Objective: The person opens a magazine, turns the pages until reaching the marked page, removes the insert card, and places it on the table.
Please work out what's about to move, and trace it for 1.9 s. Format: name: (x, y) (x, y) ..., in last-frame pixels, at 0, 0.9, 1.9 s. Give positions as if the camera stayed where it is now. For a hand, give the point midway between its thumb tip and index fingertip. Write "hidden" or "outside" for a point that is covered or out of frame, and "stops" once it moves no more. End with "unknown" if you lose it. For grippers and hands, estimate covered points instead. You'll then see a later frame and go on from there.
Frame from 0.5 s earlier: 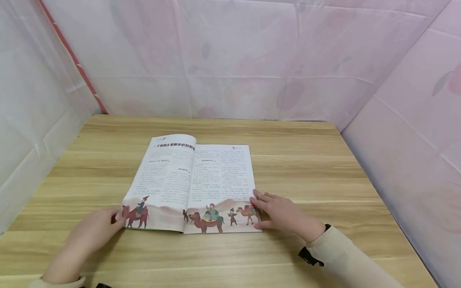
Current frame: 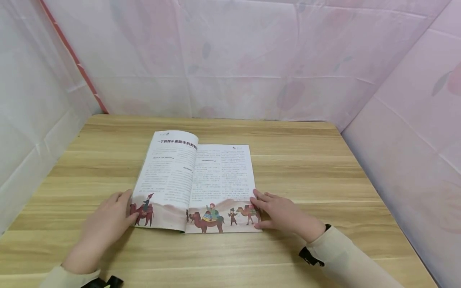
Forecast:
left hand: (138, 205) (215, 222) (211, 222)
right hand: (257, 215) (257, 213) (259, 206)

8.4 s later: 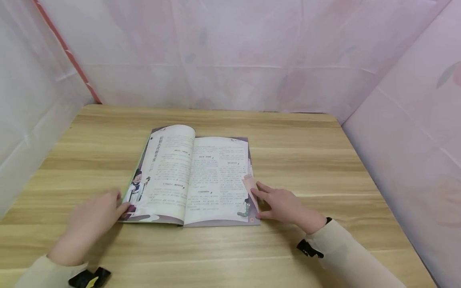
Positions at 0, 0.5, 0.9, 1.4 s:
left hand: (129, 206) (205, 220) (205, 221) (203, 214)

